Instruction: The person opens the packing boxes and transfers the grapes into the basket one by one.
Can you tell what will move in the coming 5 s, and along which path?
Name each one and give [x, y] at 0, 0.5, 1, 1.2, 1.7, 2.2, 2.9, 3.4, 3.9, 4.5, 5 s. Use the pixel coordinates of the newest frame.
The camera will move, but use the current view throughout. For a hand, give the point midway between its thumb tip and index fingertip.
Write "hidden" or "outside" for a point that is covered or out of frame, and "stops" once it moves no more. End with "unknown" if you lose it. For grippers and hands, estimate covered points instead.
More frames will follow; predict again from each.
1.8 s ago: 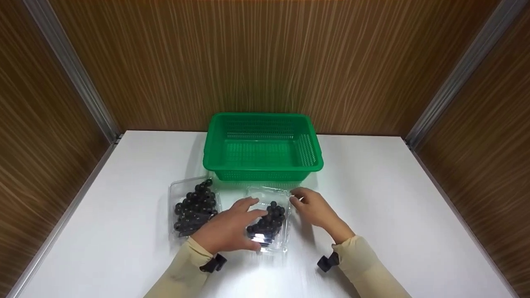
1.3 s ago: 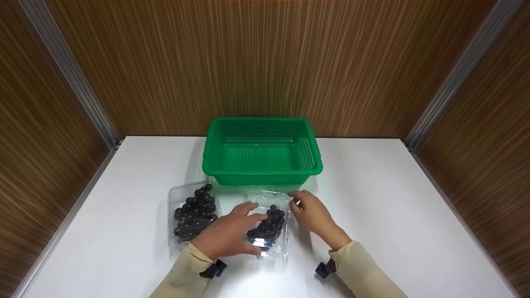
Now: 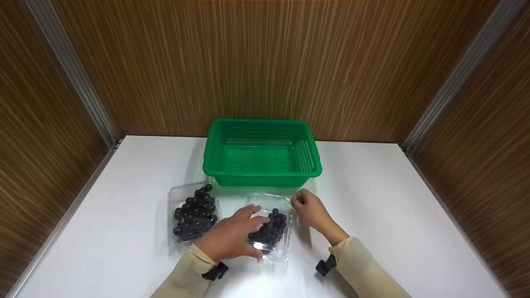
left hand: [270, 235] [271, 235] [271, 238] [271, 238] [271, 233] [272, 230] [274, 229] [274, 231] [275, 231] [275, 232] [274, 225]
right hand: [298, 198] [300, 200] [301, 202] [301, 202] [296, 204] [295, 219] [293, 238] [293, 235] [293, 246] stops

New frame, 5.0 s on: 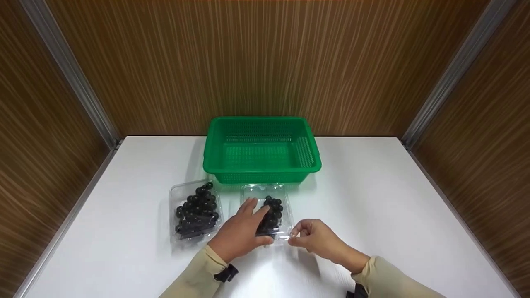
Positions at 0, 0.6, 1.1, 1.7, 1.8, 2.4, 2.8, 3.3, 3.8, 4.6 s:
clear plastic clamshell box: [267, 214] [264, 212] [261, 213] stops
right hand: [295, 239] [293, 232] [288, 230] [283, 236] [283, 235] [282, 233] [285, 235] [284, 233] [286, 230] [286, 229]

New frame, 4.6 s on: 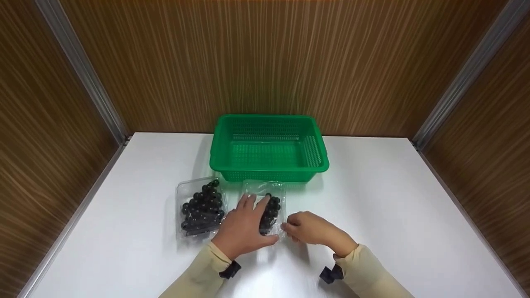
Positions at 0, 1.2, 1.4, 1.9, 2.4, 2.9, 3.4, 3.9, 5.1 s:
left hand: [278, 214] [279, 213] [279, 212] [277, 210] [275, 206] [276, 204] [278, 207] [280, 204] [235, 188]
right hand: [291, 229] [292, 230] [292, 230] [291, 229] [292, 230] [294, 228] [295, 228] [301, 226] [304, 224]

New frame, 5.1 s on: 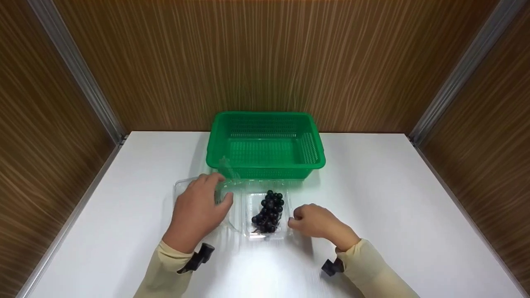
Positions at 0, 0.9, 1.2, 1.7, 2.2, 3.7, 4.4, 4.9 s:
small bunch of dark grapes: [269, 212] [269, 212] [269, 212] [269, 212] [273, 211] [280, 214] [281, 218] [283, 218]
left hand: [232, 186] [210, 189] [211, 189] [213, 192] [216, 194] [224, 199] stops
right hand: [302, 220] [302, 220] [299, 219] [294, 212] [280, 217] [283, 229] [276, 233] [276, 237]

